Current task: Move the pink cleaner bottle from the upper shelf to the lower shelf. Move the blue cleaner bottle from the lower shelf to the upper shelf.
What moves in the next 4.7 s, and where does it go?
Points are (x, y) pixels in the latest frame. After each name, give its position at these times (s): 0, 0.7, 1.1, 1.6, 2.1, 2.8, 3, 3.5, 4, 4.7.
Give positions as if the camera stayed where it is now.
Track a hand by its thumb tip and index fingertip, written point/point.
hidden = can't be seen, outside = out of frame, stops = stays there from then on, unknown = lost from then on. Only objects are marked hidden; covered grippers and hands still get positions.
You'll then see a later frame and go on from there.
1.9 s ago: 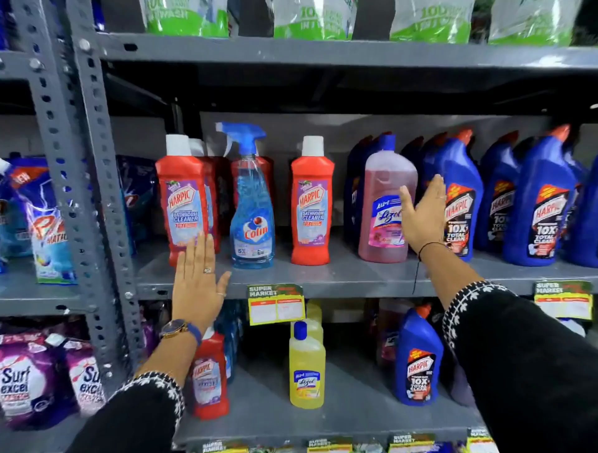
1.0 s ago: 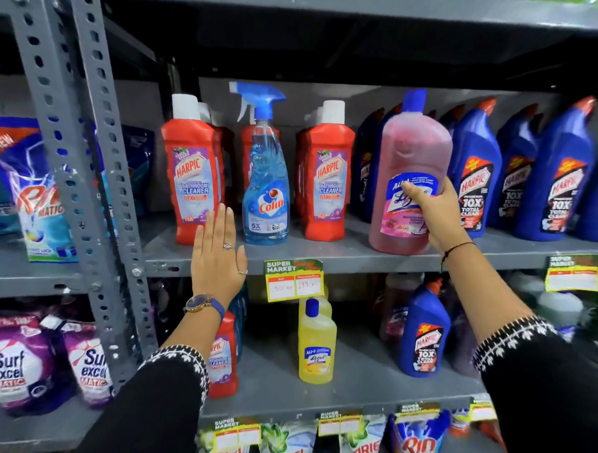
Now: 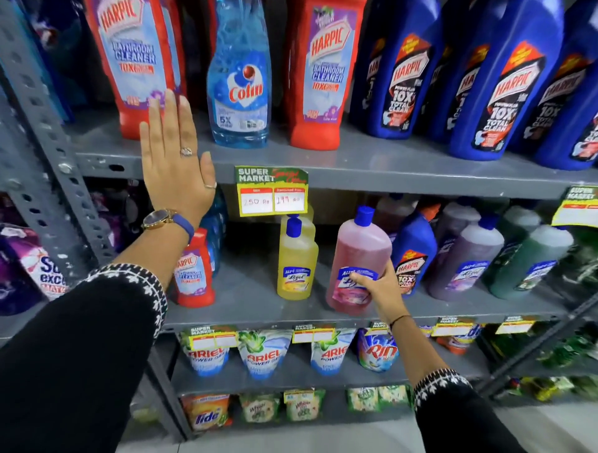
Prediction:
pink Lizol cleaner bottle: (358, 264) (349, 256) stops
blue Harpic cleaner bottle: (412, 254) (412, 254) (409, 254) (409, 255) (433, 262) (502, 46) (461, 53) (441, 61) (433, 60) (427, 65)
right hand: (350, 280)/(368, 256) (345, 270)/(367, 251) (394, 241)/(438, 232) (394, 250)/(437, 241) (407, 257)/(463, 233) (478, 5)/outside (439, 15)/outside (392, 72)/(497, 39) (377, 109)/(473, 64) (354, 221)/(401, 215)

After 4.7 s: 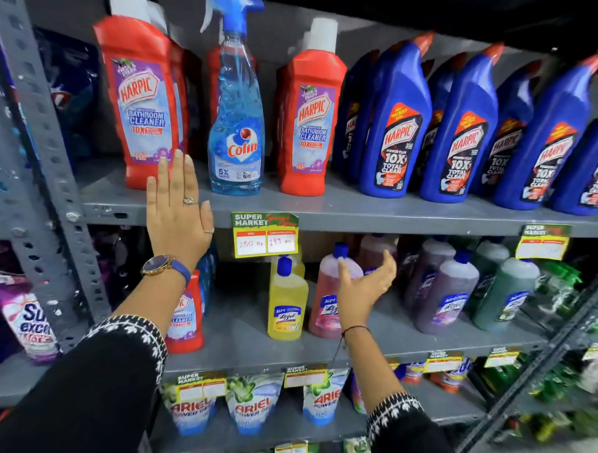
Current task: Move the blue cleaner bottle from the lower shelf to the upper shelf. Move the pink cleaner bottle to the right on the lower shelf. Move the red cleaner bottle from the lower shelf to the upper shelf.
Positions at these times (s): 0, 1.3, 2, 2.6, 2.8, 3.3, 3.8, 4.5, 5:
pink Lizol cleaner bottle: (331, 294) (380, 288) (362, 306) stops
red Harpic cleaner bottle: (185, 313) (185, 313) (185, 313) (179, 313) (179, 311) (188, 318) (239, 288) (354, 106) (317, 119)
left hand: (203, 196)/(183, 154) (201, 195)/(180, 153) (205, 194)/(178, 153) (183, 208)/(157, 168) (184, 209)/(158, 169) (182, 209)/(160, 170) (188, 207)/(158, 168) (207, 188)/(179, 147) (205, 189)/(181, 148)
right hand: (341, 259)/(384, 252) (367, 273)/(402, 261) (300, 270)/(338, 248) (174, 304)/(195, 273) (169, 304)/(189, 279) (178, 322)/(192, 294) (228, 288)/(239, 255) (361, 76)/(367, 75) (323, 87)/(330, 93)

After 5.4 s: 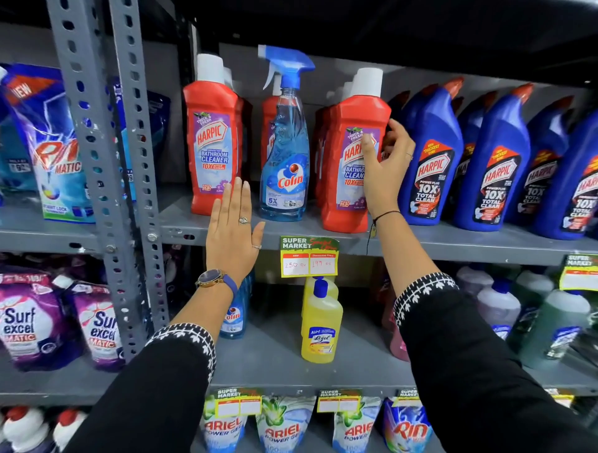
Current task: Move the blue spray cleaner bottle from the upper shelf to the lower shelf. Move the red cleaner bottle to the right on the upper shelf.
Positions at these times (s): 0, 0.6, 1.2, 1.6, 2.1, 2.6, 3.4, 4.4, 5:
blue Colin spray bottle: (285, 149) (284, 152) (289, 139) (286, 190) (261, 320) (231, 318) (219, 323) stops
left hand: (259, 214)/(240, 181) (233, 213)/(208, 180) (235, 212)/(209, 180) (232, 218)/(208, 184) (217, 232)/(203, 197) stops
right hand: (364, 135)/(385, 126) (269, 109)/(316, 92) (279, 92)/(305, 99) (269, 131)/(292, 137) (245, 297)/(266, 276) (218, 309)/(238, 292) (207, 310)/(224, 292) (274, 216)/(274, 199) (341, 157)/(370, 149)

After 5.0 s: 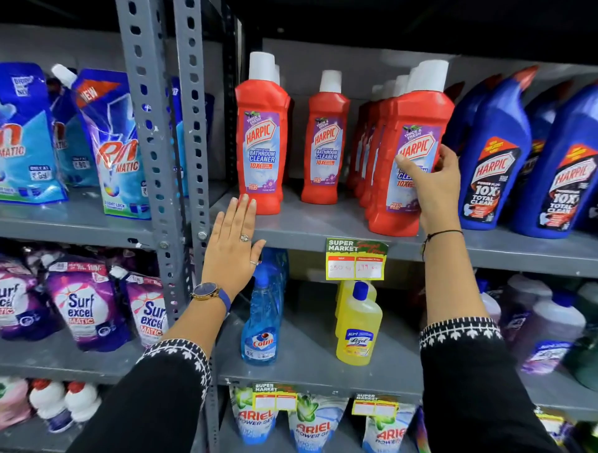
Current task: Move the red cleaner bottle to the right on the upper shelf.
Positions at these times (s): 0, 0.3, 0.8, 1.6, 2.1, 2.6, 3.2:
red Harpic cleaner bottle: (411, 154) (411, 154) (393, 162) (314, 254) (333, 126) (328, 147) (328, 148)
right hand: (396, 157)/(425, 148) (391, 154)/(420, 144) (367, 172)/(406, 141) (291, 271)/(319, 231) (315, 135)/(340, 108) (316, 149)/(335, 128) (316, 150)/(333, 131)

